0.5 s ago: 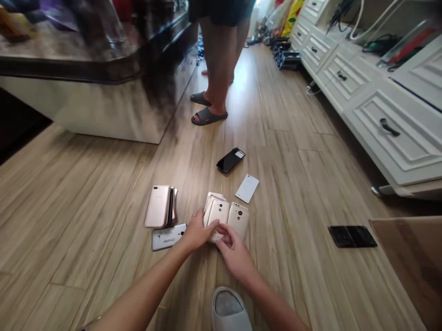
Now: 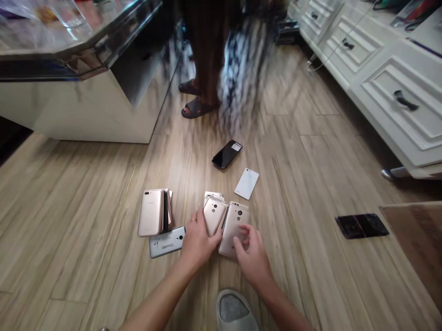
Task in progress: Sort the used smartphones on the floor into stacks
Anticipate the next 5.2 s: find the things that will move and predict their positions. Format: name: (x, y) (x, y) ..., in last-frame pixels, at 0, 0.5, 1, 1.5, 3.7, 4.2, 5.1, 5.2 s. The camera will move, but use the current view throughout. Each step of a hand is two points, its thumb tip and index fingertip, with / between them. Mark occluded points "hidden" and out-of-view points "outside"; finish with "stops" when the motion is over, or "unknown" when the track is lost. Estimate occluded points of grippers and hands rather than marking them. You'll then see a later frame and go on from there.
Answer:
stack of pale gold smartphones: (214, 217) (214, 216) (212, 214) (213, 214) (191, 222) (210, 215) (179, 216) (178, 216)
left hand: (216, 229)/(203, 208) (219, 225)/(204, 200) (221, 227)/(203, 198) (220, 228)/(207, 198) (203, 225)/(185, 204) (215, 221)/(201, 197) (190, 213)/(176, 204) (191, 214)/(176, 202)
right hand: (235, 236)/(239, 227) (229, 226)/(255, 211) (227, 226)/(257, 213) (225, 225)/(256, 211) (228, 224)/(251, 213) (229, 225)/(257, 214) unknown

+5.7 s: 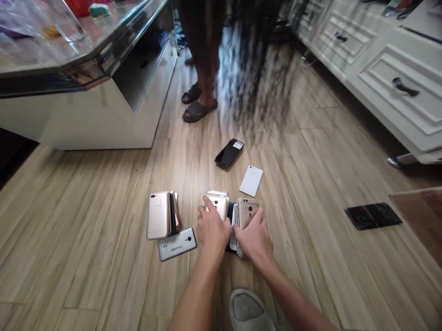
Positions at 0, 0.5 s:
left hand: (222, 217)/(204, 198) (216, 207)/(209, 206)
right hand: (236, 223)/(260, 208) (240, 216)/(248, 218)

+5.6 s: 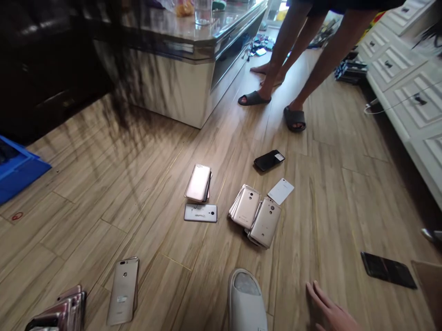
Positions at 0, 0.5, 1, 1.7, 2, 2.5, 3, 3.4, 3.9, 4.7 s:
silver smartphone with a stickered black screen: (201, 213) (201, 213) (200, 222) (188, 263) (189, 264) (187, 262) (189, 260) (191, 258) (153, 280) (167, 272)
right hand: (319, 322)/(304, 284) (251, 276)/(248, 278) (187, 244)/(181, 226) (206, 290)/(201, 272) (195, 267)/(201, 251) (201, 266)/(204, 251) unknown

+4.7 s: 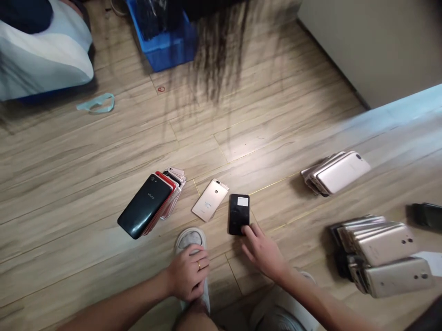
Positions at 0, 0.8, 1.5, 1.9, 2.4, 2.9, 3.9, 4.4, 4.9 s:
silver smartphone with a stickered black screen: (239, 214) (248, 215) (249, 213) (255, 211) (252, 218) (249, 211) (254, 235) (251, 240) (254, 223)
right hand: (244, 240)/(238, 234) (239, 228)/(238, 219) (239, 222)/(240, 205) (249, 217)/(256, 200) (246, 226)/(250, 206) (256, 220)/(254, 196) (259, 237)/(254, 231) (254, 231)/(253, 230) (278, 208)/(272, 206)

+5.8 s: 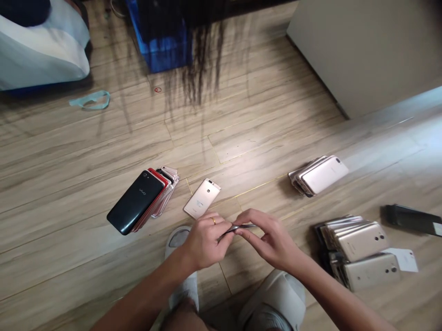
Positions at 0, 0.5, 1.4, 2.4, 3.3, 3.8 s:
silver smartphone with a stickered black screen: (235, 230) (240, 227) (263, 209) (252, 214) (247, 232) (243, 230)
left hand: (233, 229)/(231, 238) (236, 223)/(240, 217) (252, 196)/(258, 195) (248, 185)/(251, 199) (247, 220)/(236, 235) (228, 233)/(241, 225)
right hand: (237, 229)/(235, 228) (250, 215)/(244, 214) (277, 187)/(267, 206) (261, 182)/(255, 192) (253, 205)/(246, 212) (248, 218)/(242, 221)

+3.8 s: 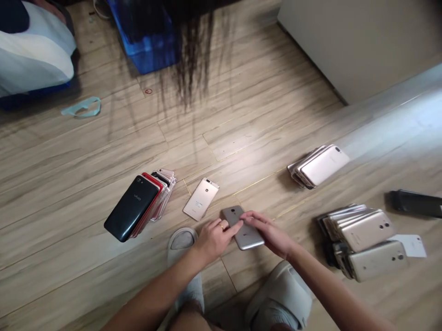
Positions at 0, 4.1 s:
right hand: (247, 215)/(242, 218) outside

